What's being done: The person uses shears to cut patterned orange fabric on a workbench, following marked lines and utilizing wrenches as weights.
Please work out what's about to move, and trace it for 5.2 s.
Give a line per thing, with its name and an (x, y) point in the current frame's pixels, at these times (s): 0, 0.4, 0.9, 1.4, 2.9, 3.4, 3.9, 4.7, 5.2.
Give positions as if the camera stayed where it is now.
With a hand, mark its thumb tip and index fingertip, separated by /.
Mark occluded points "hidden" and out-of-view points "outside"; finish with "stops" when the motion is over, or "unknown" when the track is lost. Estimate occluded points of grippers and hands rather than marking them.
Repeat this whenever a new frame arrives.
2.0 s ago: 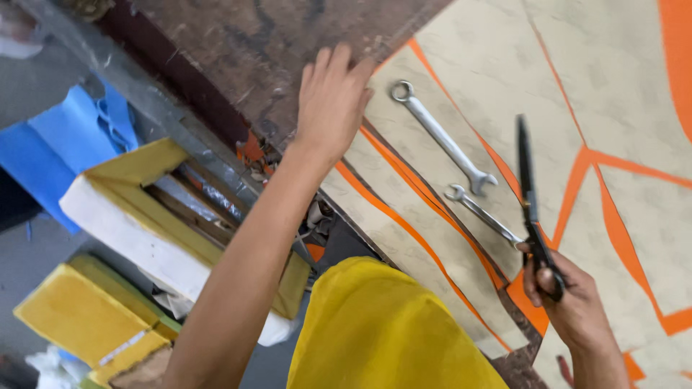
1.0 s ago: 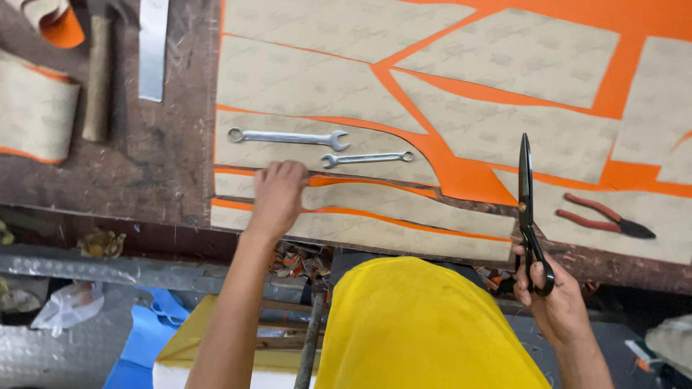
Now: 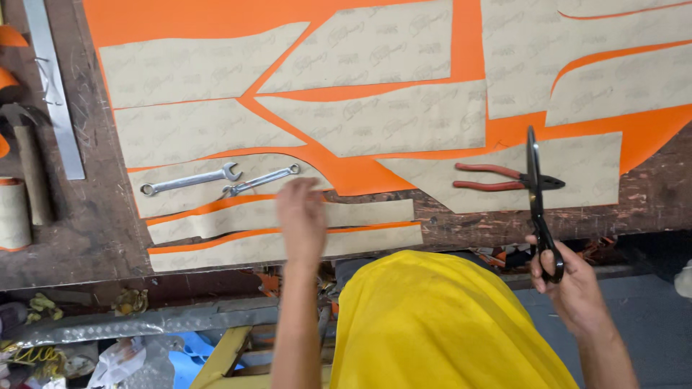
black tailor's shears: (536, 211) (541, 226) (567, 234) (607, 157) (566, 60) hidden hidden hidden (526, 104)
wide curved orange strip with beige backing: (265, 214) (265, 214) (265, 214) (265, 214) (265, 214) (265, 214) (242, 195) (255, 199) (273, 161)
left hand: (316, 193)/(316, 180) (307, 170)/(303, 158) (439, 197)/(446, 187) (474, 191)/(478, 178) (305, 230)/(295, 221) (255, 195)/(242, 184) (201, 197)/(188, 196) (245, 184)/(216, 177) (171, 184)/(107, 169)
right hand: (544, 250)/(526, 241) (554, 278)/(536, 266) (570, 282)/(551, 267) (621, 192)/(595, 187) (532, 102)/(536, 86) unknown

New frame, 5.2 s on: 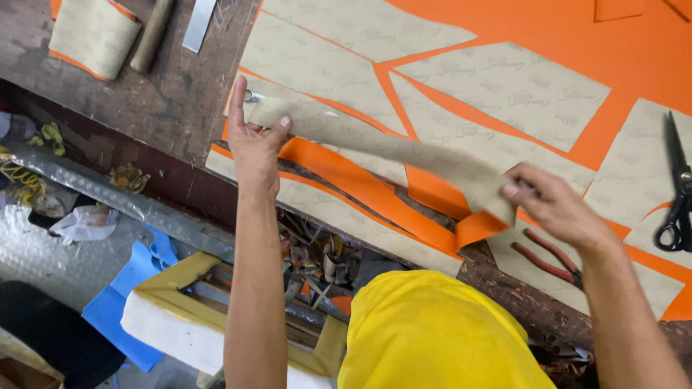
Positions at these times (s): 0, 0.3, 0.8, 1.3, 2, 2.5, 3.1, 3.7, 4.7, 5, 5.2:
white marking pencil: hidden hidden hidden (475, 239) (375, 190) (371, 182) (370, 181) (398, 188) (466, 224) (467, 222) (436, 218)
wide curved orange strip with beige backing: (400, 149) (445, 162) (434, 194) (432, 180) stops
narrow wavy orange strip with beige backing: (335, 213) (335, 213) (335, 213) (335, 213) (335, 213) (335, 213) (335, 213) (335, 213) (311, 246) (306, 253) (310, 243)
left hand: (290, 120)/(244, 77) (296, 121)/(299, 111) (298, 141)/(302, 133) (349, 185)/(328, 167) (379, 211)/(336, 171) (377, 208)/(333, 170) (378, 208)/(332, 171) (378, 207)/(332, 172) (405, 254)/(400, 245) (375, 228)/(379, 227) (325, 197)/(336, 196)
right hand: (501, 191)/(503, 191) (545, 206)/(549, 195) (520, 230)/(513, 217) (465, 239)/(460, 212) (365, 193)/(362, 187) (365, 188)/(360, 184) (364, 185)/(357, 182) (394, 199)/(390, 193) (460, 242)/(454, 210) (452, 241)/(446, 215) (418, 230)/(417, 209)

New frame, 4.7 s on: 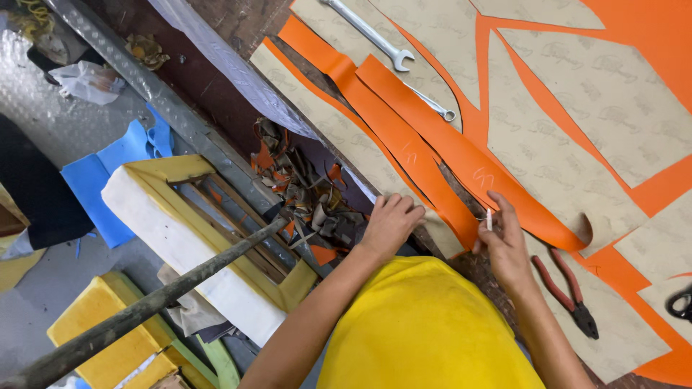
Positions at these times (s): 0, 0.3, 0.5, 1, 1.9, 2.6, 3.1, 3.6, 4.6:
white marking pencil: (489, 220) (493, 218) (464, 202) hidden hidden hidden (638, 165) (589, 176) (538, 189)
narrow wavy orange strip with beige backing: (368, 162) (369, 159) (383, 150) (323, 101) (351, 101) (394, 128) (524, 180) (534, 92) (466, 87)
narrow wavy orange strip with beige backing: (381, 149) (381, 149) (381, 149) (381, 149) (381, 149) (415, 175) (520, 178) (505, 156) (418, 99)
left hand: (424, 225)/(422, 214) (408, 187)/(409, 188) (370, 135)/(378, 140) (221, 30)/(255, 24) (341, 88)/(345, 95) (388, 104)/(399, 116) (517, 175)/(536, 135) (565, 55)/outside (484, 158)/(477, 102)
right hand: (485, 232)/(491, 198) (478, 228)/(481, 201) (449, 204)/(455, 184) (434, 220)/(448, 206) (440, 227)/(444, 222) (450, 225)/(448, 216) (595, 154)/(602, 123) (460, 190)/(454, 174) (528, 198)/(531, 172)

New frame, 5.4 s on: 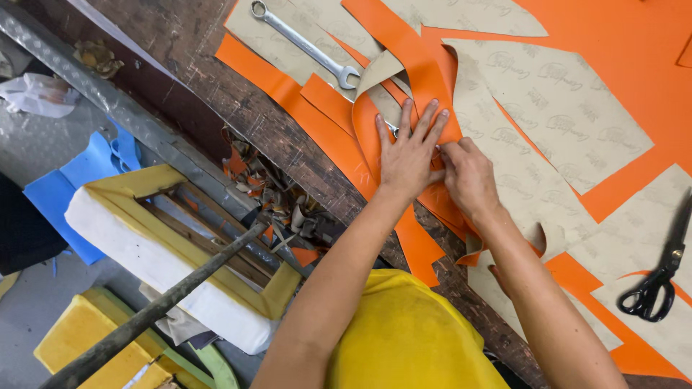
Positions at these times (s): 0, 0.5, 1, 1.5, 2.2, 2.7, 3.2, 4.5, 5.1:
white marking pencil: (491, 167) (485, 141) (482, 154) (464, 152) (469, 159) (467, 152) (465, 145) (514, 173) (524, 156)
narrow wavy orange strip with beige backing: (368, 135) (368, 135) (368, 135) (368, 135) (368, 135) (368, 135) (368, 135) (395, 171) (349, 183)
left hand: (443, 173)/(444, 109) (460, 181)/(455, 113) (468, 169)/(468, 102) (464, 171)/(470, 102) (451, 186)/(457, 112) (451, 181)/(460, 109) (454, 185)/(459, 111) (352, 78)/(348, 68) (258, 131)/(253, 114)
right hand: (448, 156)/(442, 147) (480, 142)/(483, 124) (479, 154)/(481, 141) (470, 152)/(467, 144) (468, 158)/(467, 148) (460, 163)/(457, 156) (469, 151)/(466, 144) (479, 194)/(504, 172) (489, 126)/(514, 96)

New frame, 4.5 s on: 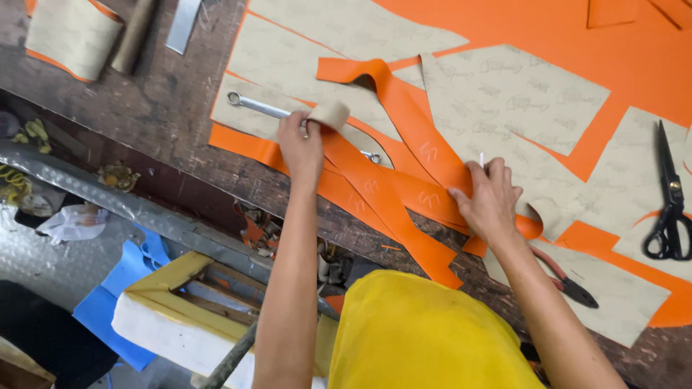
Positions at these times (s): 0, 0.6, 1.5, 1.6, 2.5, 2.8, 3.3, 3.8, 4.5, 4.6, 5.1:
white marking pencil: (481, 161) (485, 145) (490, 121) stops
wide curved orange strip with beige backing: (424, 197) (424, 197) (424, 197) (424, 197) (424, 197) (424, 197) (424, 197) (406, 192) (359, 194) (352, 189) (335, 188)
wide curved orange strip with beige backing: (344, 194) (344, 194) (344, 194) (344, 194) (344, 194) (344, 194) (344, 194) (344, 194) (344, 194) (344, 194) (323, 204)
narrow wavy orange strip with beige backing: (422, 140) (422, 140) (407, 183) (414, 191) (319, 288) (361, 251) (368, 246) (360, 247) stops
narrow wavy orange strip with beige backing: (371, 188) (322, 209) (294, 183) (282, 197) (295, 386) (352, 282) (363, 267) (354, 265) stops
left hand: (313, 120)/(307, 113) (240, 184)/(234, 172) (325, 198)/(317, 177) (325, 197)/(321, 176) (234, 120)/(240, 98) (245, 168)/(245, 159) (265, 190)/(241, 180) (289, 150)/(276, 121) (208, 138)/(211, 129) (200, 145)/(199, 128) (253, 142)/(225, 125)
right hand: (454, 189)/(469, 163) (442, 127)/(454, 96) (348, 234)/(331, 206) (361, 240)/(337, 201) (436, 308)/(424, 245) (484, 320)/(470, 283) (490, 308)/(481, 278) (427, 203)/(433, 186) (414, 253)/(397, 234) (408, 255)/(398, 231) (360, 213)/(366, 168)

